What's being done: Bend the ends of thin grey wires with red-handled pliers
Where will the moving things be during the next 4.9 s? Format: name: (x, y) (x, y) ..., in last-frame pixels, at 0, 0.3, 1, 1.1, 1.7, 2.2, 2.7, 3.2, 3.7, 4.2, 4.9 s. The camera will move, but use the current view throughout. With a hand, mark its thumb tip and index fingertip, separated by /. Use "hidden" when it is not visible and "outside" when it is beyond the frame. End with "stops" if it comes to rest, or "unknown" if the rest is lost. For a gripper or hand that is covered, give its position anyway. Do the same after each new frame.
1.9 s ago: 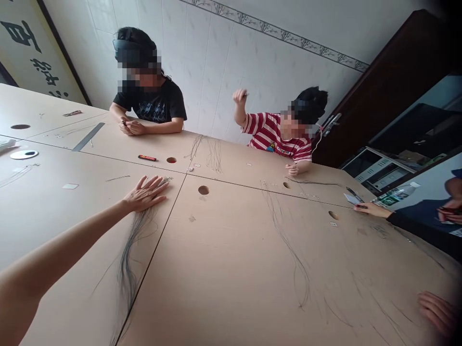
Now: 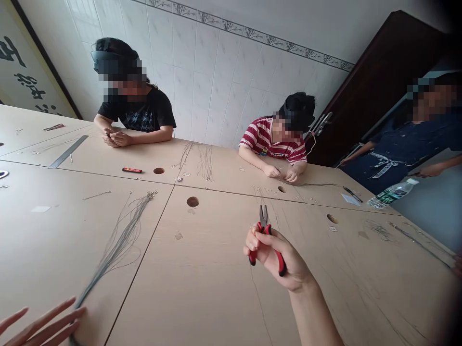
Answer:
red-handled pliers: (265, 234) (255, 229) (245, 183) (244, 183) (238, 187) (240, 187) (236, 191) (237, 191) (242, 189) (241, 193) (243, 190)
single thin grey wire: (256, 288) (250, 280) (233, 220) (233, 219) (227, 221) (228, 221) (228, 225) (233, 223) (226, 222) (228, 224) (232, 221)
right hand: (257, 232)/(257, 234) (246, 229)/(247, 232) (240, 182)/(239, 186) (239, 182)/(238, 185) (231, 186)/(233, 193) (229, 187)/(230, 193) (226, 191)/(228, 196) (226, 191)/(228, 197) (232, 190)/(231, 190) (228, 192)/(229, 192) (233, 188)/(234, 187)

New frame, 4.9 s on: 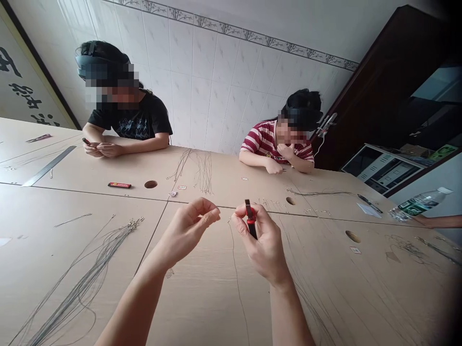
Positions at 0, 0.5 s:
left hand: (220, 209)/(218, 220) (231, 219)/(231, 229)

